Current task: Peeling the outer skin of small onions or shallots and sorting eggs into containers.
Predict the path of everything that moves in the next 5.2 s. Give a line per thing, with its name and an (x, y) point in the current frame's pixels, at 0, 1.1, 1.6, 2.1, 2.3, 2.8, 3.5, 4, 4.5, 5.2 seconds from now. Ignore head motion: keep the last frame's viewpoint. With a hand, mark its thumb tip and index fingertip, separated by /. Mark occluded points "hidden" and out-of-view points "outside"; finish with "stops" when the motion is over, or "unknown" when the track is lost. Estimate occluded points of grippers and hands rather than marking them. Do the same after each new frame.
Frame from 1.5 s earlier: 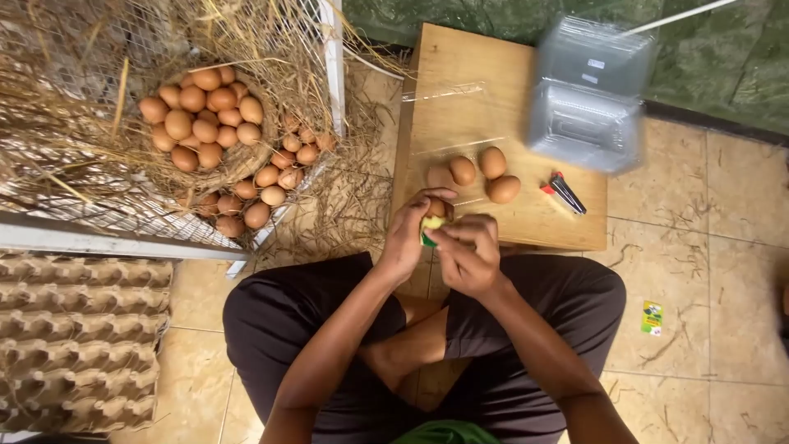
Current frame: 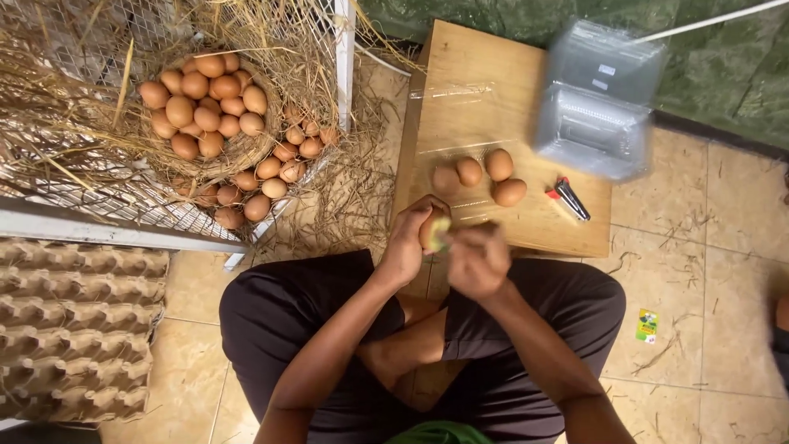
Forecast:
yellow and green sponge: (440, 233) (426, 239) (419, 239) (427, 233) (439, 216) (426, 239) (443, 222) (449, 241) (438, 243) (433, 237)
left hand: (431, 205)/(449, 225) (436, 211)/(446, 218) (389, 191)/(437, 224) (405, 196)/(438, 213) (415, 204)/(435, 201) (412, 209)/(436, 216) (432, 223)/(450, 204) (446, 215)/(454, 217) (434, 204)/(453, 232) (432, 199)/(452, 220)
right hand: (457, 240)/(446, 237) (436, 246)/(424, 243) (431, 247)/(416, 243) (438, 241)/(427, 238) (458, 222)/(443, 217) (442, 240)/(429, 237) (458, 230)/(447, 223) (466, 244)/(454, 239) (447, 252)/(436, 244) (444, 243)/(431, 239)

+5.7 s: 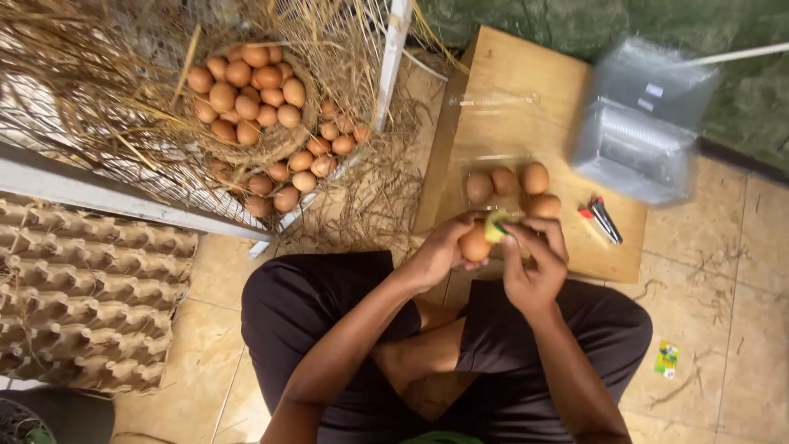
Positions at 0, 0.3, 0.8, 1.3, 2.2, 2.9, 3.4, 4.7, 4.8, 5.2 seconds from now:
yellow and green sponge: (496, 227) (481, 253) (490, 239) (499, 232) (485, 221) (468, 232) (470, 233) (487, 231) (469, 249) (477, 232)
brown egg: (475, 243) (479, 240) (484, 231) (480, 244) (466, 237) (467, 225) (464, 230) (463, 232) (466, 239) (467, 239)
left hand: (473, 213)/(495, 217) (483, 215)/(497, 232) (485, 204)/(500, 239) (486, 225)/(506, 209) (474, 216)/(484, 226) (465, 217)/(490, 214) (475, 210)/(487, 214) (483, 217)/(484, 212) (483, 219)/(489, 211) (455, 203)/(476, 247)
right hand: (507, 233)/(497, 224) (485, 256)/(477, 249) (495, 252)/(490, 239) (510, 239)/(503, 228) (494, 231)/(483, 223) (475, 239)/(463, 232) (487, 232)/(477, 223) (502, 239)/(491, 229) (482, 252)/(472, 247) (495, 236)/(483, 233)

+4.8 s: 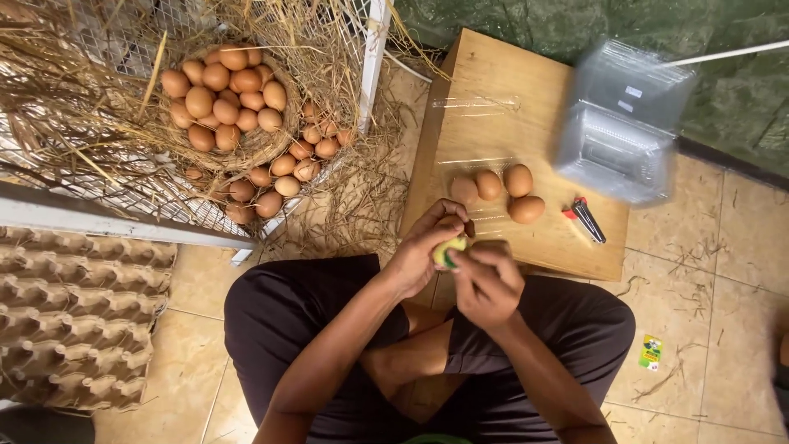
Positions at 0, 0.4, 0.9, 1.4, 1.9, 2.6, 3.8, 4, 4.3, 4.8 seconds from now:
yellow and green sponge: (448, 253) (455, 235) (453, 248) (464, 246) (510, 230) (671, 206) (618, 197) (610, 202) (584, 193) (561, 174)
brown egg: (449, 239) (450, 240) (454, 233) (460, 236) (438, 215) (485, 196) (486, 204) stops
left hand: (460, 221)/(467, 212) (431, 207)/(456, 250) (451, 215)/(473, 234) (463, 222)/(477, 220) (448, 213)/(459, 197) (510, 219)/(518, 195) (513, 234)/(528, 207) (417, 196)/(415, 200) (243, 120)/(245, 137) (196, 88)/(155, 64)
right hand: (461, 255)/(451, 251) (473, 238)/(461, 236) (466, 252)/(456, 245) (467, 253)/(464, 243) (522, 239)/(514, 231) (667, 213)/(684, 198) (615, 205)/(631, 193) (608, 213)/(619, 203) (584, 202)/(590, 192) (563, 183)/(567, 174)

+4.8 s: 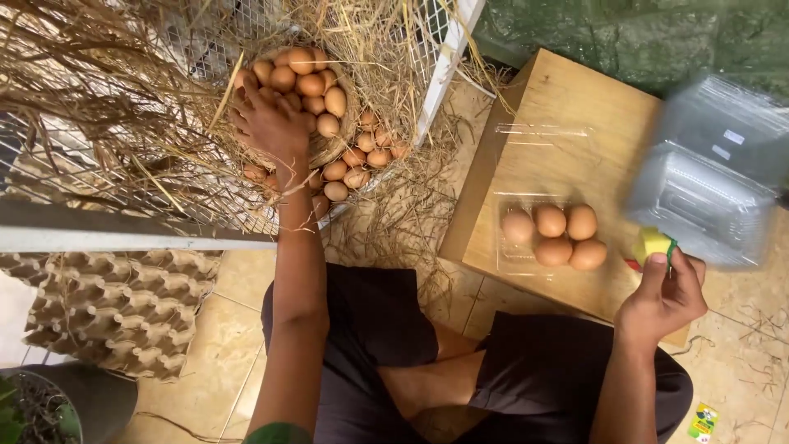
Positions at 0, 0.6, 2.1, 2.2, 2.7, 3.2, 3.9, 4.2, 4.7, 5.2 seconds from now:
yellow and green sponge: (656, 244) (646, 243) (504, 331) (485, 328) (507, 319) (498, 323) (502, 318) (505, 327) (490, 330) (510, 315)
light brown egg: (271, 109) (262, 98) (491, 325) (490, 305) (498, 326) (497, 323) (494, 330) (490, 328) (484, 316) (498, 325)
left hand: (281, 101)/(248, 77) (264, 96)/(247, 91) (481, 302)/(504, 295) (474, 297)/(501, 291) (492, 299)/(511, 306) (497, 297)/(514, 310) (486, 284)/(504, 311) (467, 288)/(503, 312) (445, 282)/(491, 302) (483, 293)/(508, 307)
right hand: (658, 255)/(664, 245) (648, 254)/(653, 242) (517, 334)/(503, 314) (504, 338)/(493, 324) (520, 327)/(515, 312) (518, 324)/(504, 308) (515, 321)/(502, 302) (518, 335)/(508, 311) (501, 338)/(490, 320) (523, 323)/(513, 304)

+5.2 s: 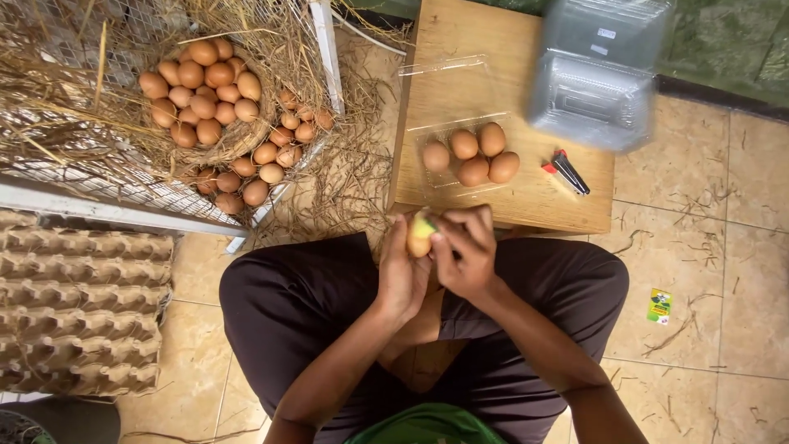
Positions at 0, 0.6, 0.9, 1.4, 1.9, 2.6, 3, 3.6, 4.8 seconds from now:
yellow and green sponge: (423, 224) (418, 235) (421, 234) (418, 229) (409, 241) (412, 233) (408, 242) (412, 233) (412, 228)
left hand: (396, 212)/(421, 219) (382, 215)/(421, 212) (404, 214)/(428, 223) (377, 207)/(415, 216) (381, 205)/(409, 222) (380, 203)/(419, 217) (388, 207)/(424, 211) (397, 210)/(419, 213) (373, 204)/(411, 210)
right hand: (436, 228)/(423, 214) (433, 236)/(419, 226) (432, 238)/(420, 225) (431, 231)/(414, 218) (427, 243)/(417, 238) (425, 235)/(410, 225) (417, 247)/(399, 241) (425, 241)/(414, 236) (424, 231)/(416, 221)

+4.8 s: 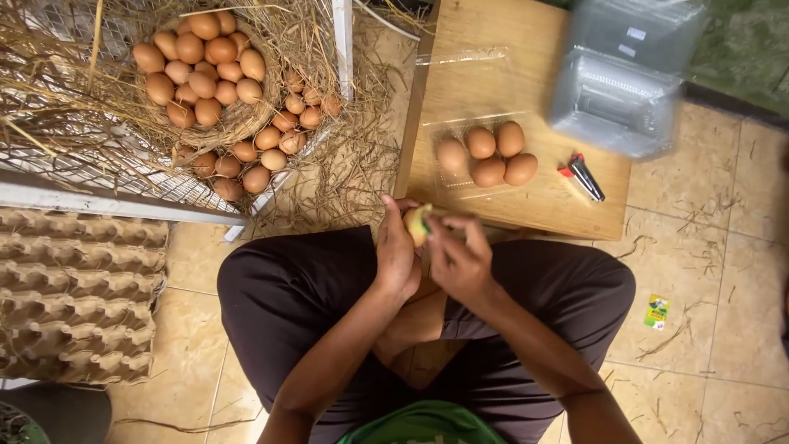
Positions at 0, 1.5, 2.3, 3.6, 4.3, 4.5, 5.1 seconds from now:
yellow and green sponge: (420, 222) (413, 229) (421, 216) (417, 219) (416, 223) (431, 206) (423, 212)
left hand: (380, 195)/(419, 203) (412, 199)/(424, 199) (409, 192)/(422, 200) (398, 201)/(423, 194) (409, 195)/(431, 201) (408, 194)/(426, 201) (396, 193)/(421, 196)
right hand: (432, 226)/(425, 215) (428, 239)/(407, 225) (430, 229)/(419, 217) (431, 225)/(420, 213) (420, 233)/(413, 220) (446, 212)/(434, 196) (439, 215)/(424, 201)

